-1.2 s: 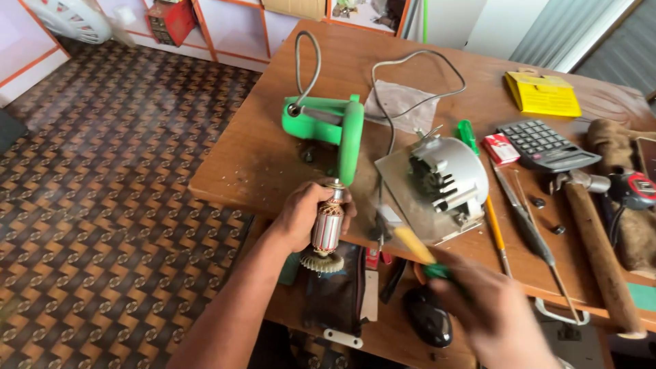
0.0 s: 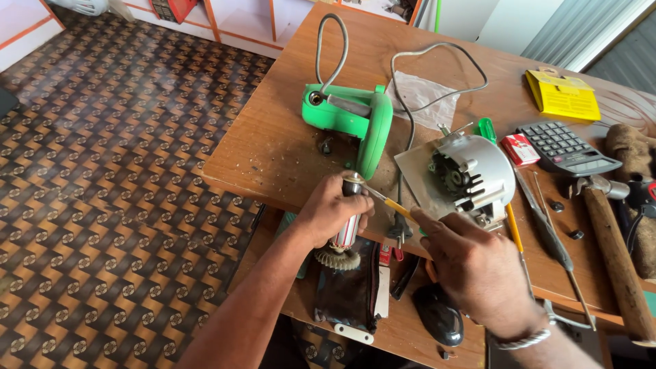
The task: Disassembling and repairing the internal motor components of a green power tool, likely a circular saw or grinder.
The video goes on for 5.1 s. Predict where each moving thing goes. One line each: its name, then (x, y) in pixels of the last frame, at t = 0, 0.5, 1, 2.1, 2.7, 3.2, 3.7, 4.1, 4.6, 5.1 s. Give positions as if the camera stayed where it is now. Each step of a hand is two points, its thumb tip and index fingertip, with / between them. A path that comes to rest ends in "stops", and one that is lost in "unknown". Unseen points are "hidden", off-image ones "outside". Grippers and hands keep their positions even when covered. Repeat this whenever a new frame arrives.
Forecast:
motor armature with fan: (345, 228) (344, 229) (346, 229) (362, 225) (367, 225) (368, 218) (369, 231) (370, 224) (364, 221) (357, 209)
yellow screwdriver with green handle: (404, 212) (404, 211) (407, 213) (427, 221) (415, 225) (412, 220) (523, 255) (482, 330) (384, 295) (431, 296)
thin round washer: (354, 178) (355, 180) (358, 182) (376, 182) (375, 181) (376, 180) hidden hidden hidden hidden
left hand: (370, 202)/(366, 199) (369, 205)/(366, 201) (368, 204)/(366, 201) (391, 205)/(383, 188) (385, 198)/(375, 194) (389, 198)/(376, 197) (393, 202)/(374, 200) (390, 196)/(371, 202) (382, 193)/(368, 202) (370, 178)/(366, 175)
right hand: (425, 243)/(414, 213) (429, 238)/(415, 212) (424, 243)/(415, 213) (450, 248)/(434, 217) (437, 261)/(422, 220) (434, 255)/(420, 214) (511, 286)/(532, 265) (458, 332)/(473, 329) (375, 308)/(391, 297) (405, 319)/(412, 303)

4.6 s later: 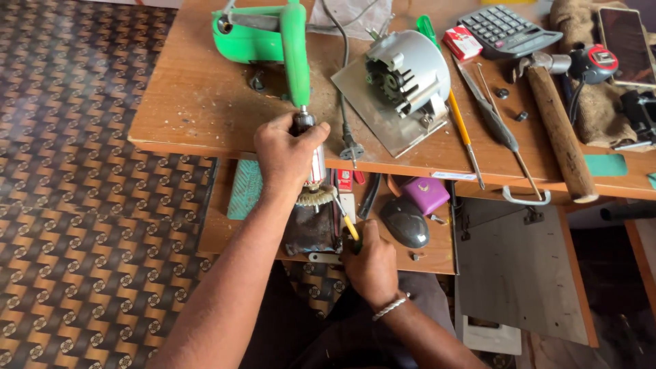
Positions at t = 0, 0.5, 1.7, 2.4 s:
motor armature with fan: (312, 160) (301, 149) (276, 236) (260, 249)
yellow screwdriver with green handle: (351, 229) (394, 219) (377, 229) (338, 207)
thin round washer: hidden hidden (295, 201) (273, 211)
left hand: (324, 126)/(312, 139) (306, 111)/(303, 109) (299, 202)/(298, 201) (275, 212)/(273, 210)
right hand: (345, 242)/(358, 229) (374, 246)/(378, 229) (352, 238)/(367, 238) (330, 239)/(343, 200)

